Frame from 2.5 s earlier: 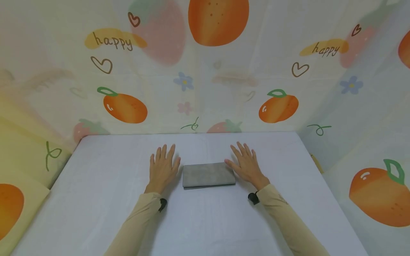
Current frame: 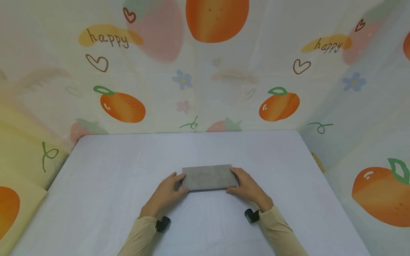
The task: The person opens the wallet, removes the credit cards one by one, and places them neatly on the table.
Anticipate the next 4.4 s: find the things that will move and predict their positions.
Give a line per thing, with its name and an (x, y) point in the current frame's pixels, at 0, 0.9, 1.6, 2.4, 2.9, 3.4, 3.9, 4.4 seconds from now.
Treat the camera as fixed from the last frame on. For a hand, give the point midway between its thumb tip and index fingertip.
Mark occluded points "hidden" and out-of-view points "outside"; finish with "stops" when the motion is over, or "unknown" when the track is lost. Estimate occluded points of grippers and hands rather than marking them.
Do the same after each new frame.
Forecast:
left hand: (182, 181) (181, 186) (181, 177) (181, 166) (182, 163) (181, 165) stops
right hand: (225, 179) (228, 182) (228, 175) (227, 162) stops

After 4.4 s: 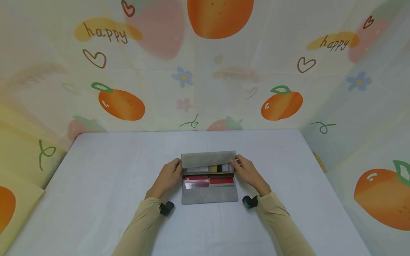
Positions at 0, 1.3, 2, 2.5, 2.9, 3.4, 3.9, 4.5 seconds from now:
left hand: (179, 166) (180, 161) (181, 157) (181, 157) (181, 158) (185, 162) (187, 165) (186, 166)
right hand: (227, 160) (231, 162) (228, 159) (225, 157) (223, 160) (224, 164) (222, 169) (225, 178)

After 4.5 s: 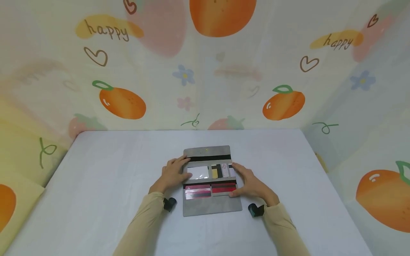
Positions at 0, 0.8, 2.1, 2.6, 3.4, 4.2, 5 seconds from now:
left hand: (187, 165) (187, 165) (211, 170) (213, 171) (214, 170) (214, 170) (218, 170)

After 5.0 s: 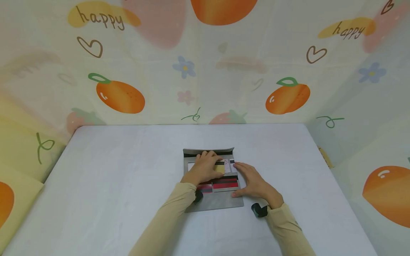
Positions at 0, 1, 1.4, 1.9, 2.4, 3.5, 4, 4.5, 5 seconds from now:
gold card with black stripe: (219, 168) (224, 169) (227, 169) (226, 169) (226, 168) (203, 168) (189, 167) (177, 164) (168, 163)
left hand: (220, 166) (224, 167) (228, 166) (219, 167) (218, 166) (195, 169) (181, 166) (168, 163) (160, 162)

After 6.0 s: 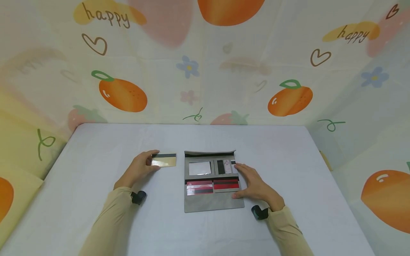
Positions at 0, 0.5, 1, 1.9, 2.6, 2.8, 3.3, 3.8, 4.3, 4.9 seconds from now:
left hand: (155, 159) (156, 159) (155, 159) (158, 160) (178, 163) (183, 164) (196, 164) (206, 165) (213, 166) (217, 166)

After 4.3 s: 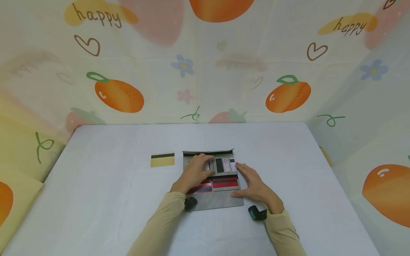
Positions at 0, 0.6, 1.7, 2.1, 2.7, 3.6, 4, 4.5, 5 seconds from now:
left hand: (211, 165) (216, 164) (218, 165) (219, 165) (220, 165) (219, 166) (218, 166) (219, 166) (225, 165)

